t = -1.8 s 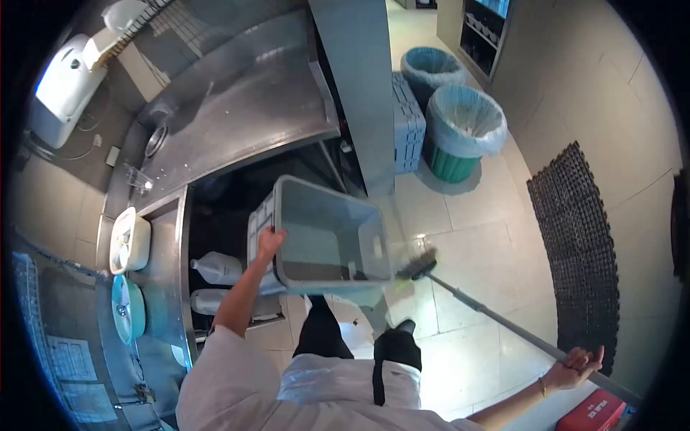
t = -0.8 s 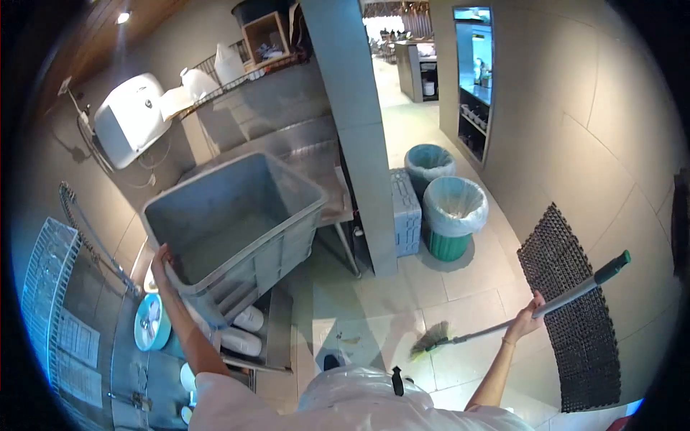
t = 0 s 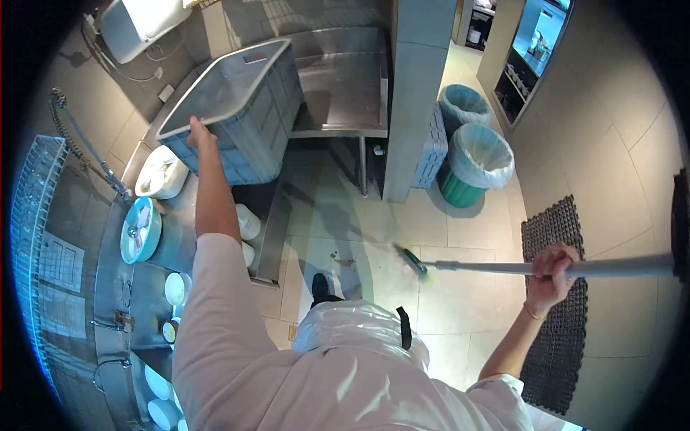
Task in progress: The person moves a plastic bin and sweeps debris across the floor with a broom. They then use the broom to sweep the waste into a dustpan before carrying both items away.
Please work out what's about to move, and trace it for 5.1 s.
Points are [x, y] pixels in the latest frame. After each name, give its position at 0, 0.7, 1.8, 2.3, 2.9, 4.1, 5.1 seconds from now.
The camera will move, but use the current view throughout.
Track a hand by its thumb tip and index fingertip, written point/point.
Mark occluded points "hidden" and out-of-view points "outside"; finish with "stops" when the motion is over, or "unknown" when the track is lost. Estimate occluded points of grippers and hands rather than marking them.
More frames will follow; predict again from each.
gray plastic bin: [237, 113] hidden [254, 117] stops
gray-handled broom with green bristles: [517, 268] [402, 217] [384, 197] [382, 200] [340, 189] [350, 198] [338, 199]
left hand: [192, 118]/[197, 127] [370, 211]/[374, 208] [377, 187]/[370, 185] [379, 206]/[373, 202] [338, 189]/[336, 187] [344, 184]/[340, 179] [352, 186]/[349, 183]
right hand: [564, 256]/[560, 244] [468, 237]/[465, 221] [402, 240]/[408, 227] [404, 205]/[404, 209] [345, 187]/[342, 177] [365, 195]/[365, 189] [325, 218]/[326, 201]

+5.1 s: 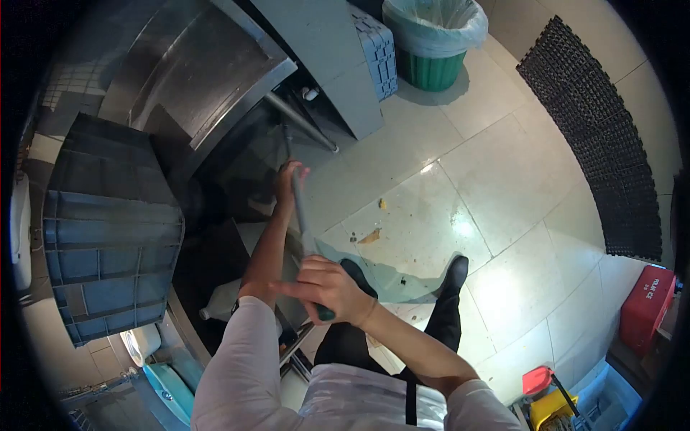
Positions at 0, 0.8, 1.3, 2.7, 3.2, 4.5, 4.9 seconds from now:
gray-handled broom with green bristles: [303, 221] [510, 316] [541, 290] [359, 258] [332, 226] [494, 371] [504, 356]
left hand: [310, 170]/[303, 169] [456, 262]/[447, 257] [484, 223]/[471, 221] [348, 196]/[336, 195] [338, 185]/[324, 182] [424, 245]/[418, 239] [393, 138]/[385, 146]

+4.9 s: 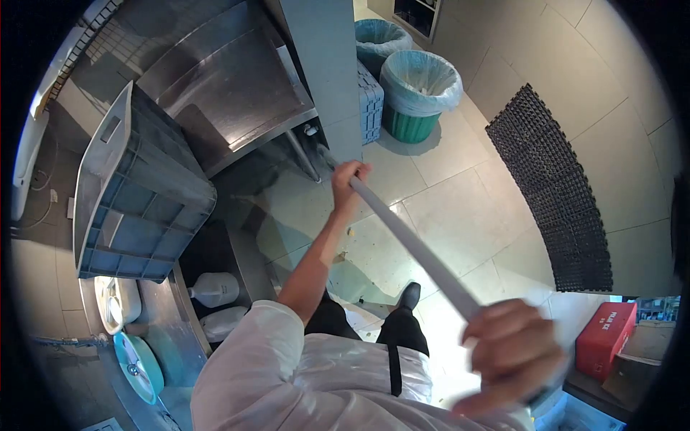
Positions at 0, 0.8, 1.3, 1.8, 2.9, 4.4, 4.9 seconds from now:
gray-handled broom with green bristles: [410, 239] [390, 217] [428, 219] [430, 229] [319, 235] [467, 268] [532, 245]
left hand: [370, 170]/[365, 173] [371, 191]/[363, 188] [391, 187]/[383, 188] [403, 218]/[394, 216] [327, 219]/[318, 212] [424, 244]/[412, 250] [482, 206]/[471, 209]
right hand: [462, 399]/[454, 397] [409, 269]/[399, 250] [528, 282]/[513, 282] [565, 328]/[557, 313] [314, 279]/[302, 262] [544, 288]/[534, 270] [609, 342]/[608, 324]

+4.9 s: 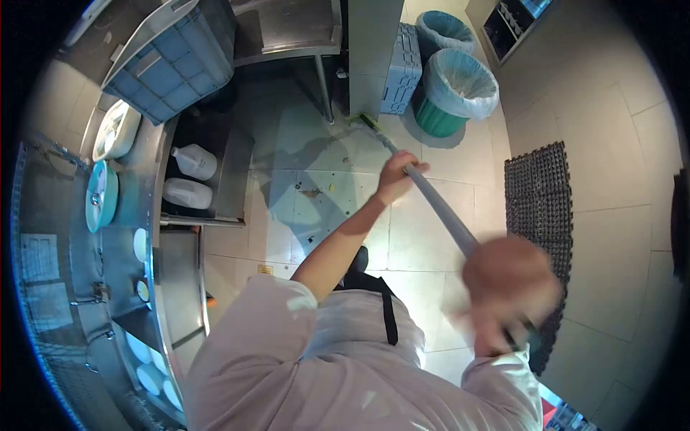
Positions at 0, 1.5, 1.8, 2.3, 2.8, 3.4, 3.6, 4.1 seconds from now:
gray-handled broom with green bristles: [434, 200] [483, 272] [516, 275] [389, 220] [310, 186] [350, 221] [403, 229] [384, 122]
left hand: [425, 171]/[414, 169] [439, 249]/[428, 255] [446, 227]/[434, 238] [361, 217]/[352, 218] [310, 165]/[302, 174] [334, 225]/[328, 228] [367, 235]/[360, 240] [331, 107]/[325, 110]
right hand: [459, 331]/[468, 306] [558, 301]/[551, 291] [619, 330]/[626, 321] [455, 217]/[432, 193] [336, 220]/[323, 208] [388, 176]/[358, 161] [547, 162]/[518, 125] [632, 193]/[629, 149]

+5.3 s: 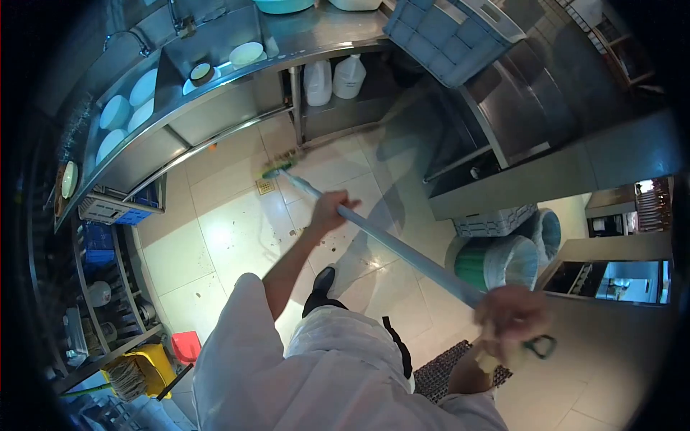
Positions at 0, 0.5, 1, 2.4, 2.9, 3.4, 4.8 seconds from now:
gray-handled broom with green bristles: [394, 244] [324, 189] [440, 246] [499, 355] [496, 360] [360, 411] [225, 301]
left hand: [357, 203]/[343, 206] [328, 184]/[316, 178] [430, 229]/[416, 221] [475, 326]/[460, 326] [479, 330]/[474, 324] [347, 358]/[340, 350] [244, 263]/[239, 258]
right hand: [493, 341]/[497, 333] [346, 208]/[334, 197] [513, 339]/[523, 333] [556, 388]/[566, 375] [523, 399]/[525, 395] outside [191, 373]/[182, 365]

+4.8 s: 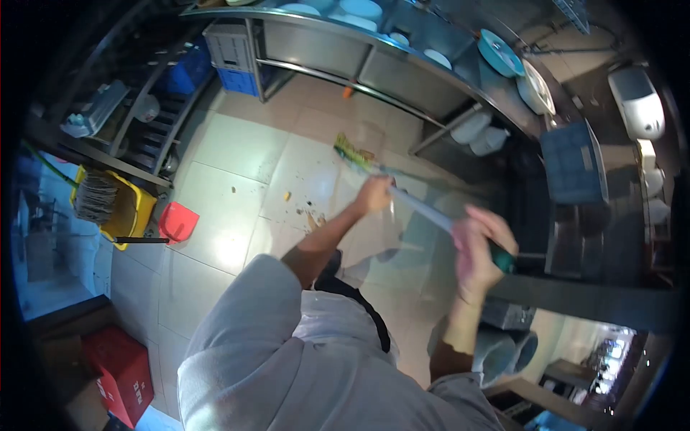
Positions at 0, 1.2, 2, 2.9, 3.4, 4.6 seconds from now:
gray-handled broom with green bristles: [418, 205] [243, 64] [135, 101] [137, 118] [115, 117] [53, 240]
red dustpan with dark handle: [178, 223] [178, 223] [178, 223] [178, 223] [178, 223] [192, 295]
left hand: [395, 195]/[391, 188] [263, 85]/[260, 79] [170, 120]/[162, 132] [168, 136]/[164, 146] [181, 161]/[168, 155] [162, 344]/[166, 347]
right hand: [470, 223]/[469, 211] [215, 33]/[221, 31] [116, 9]/[107, 11] [97, 63]/[92, 58] [127, 18]/[120, 19] unknown

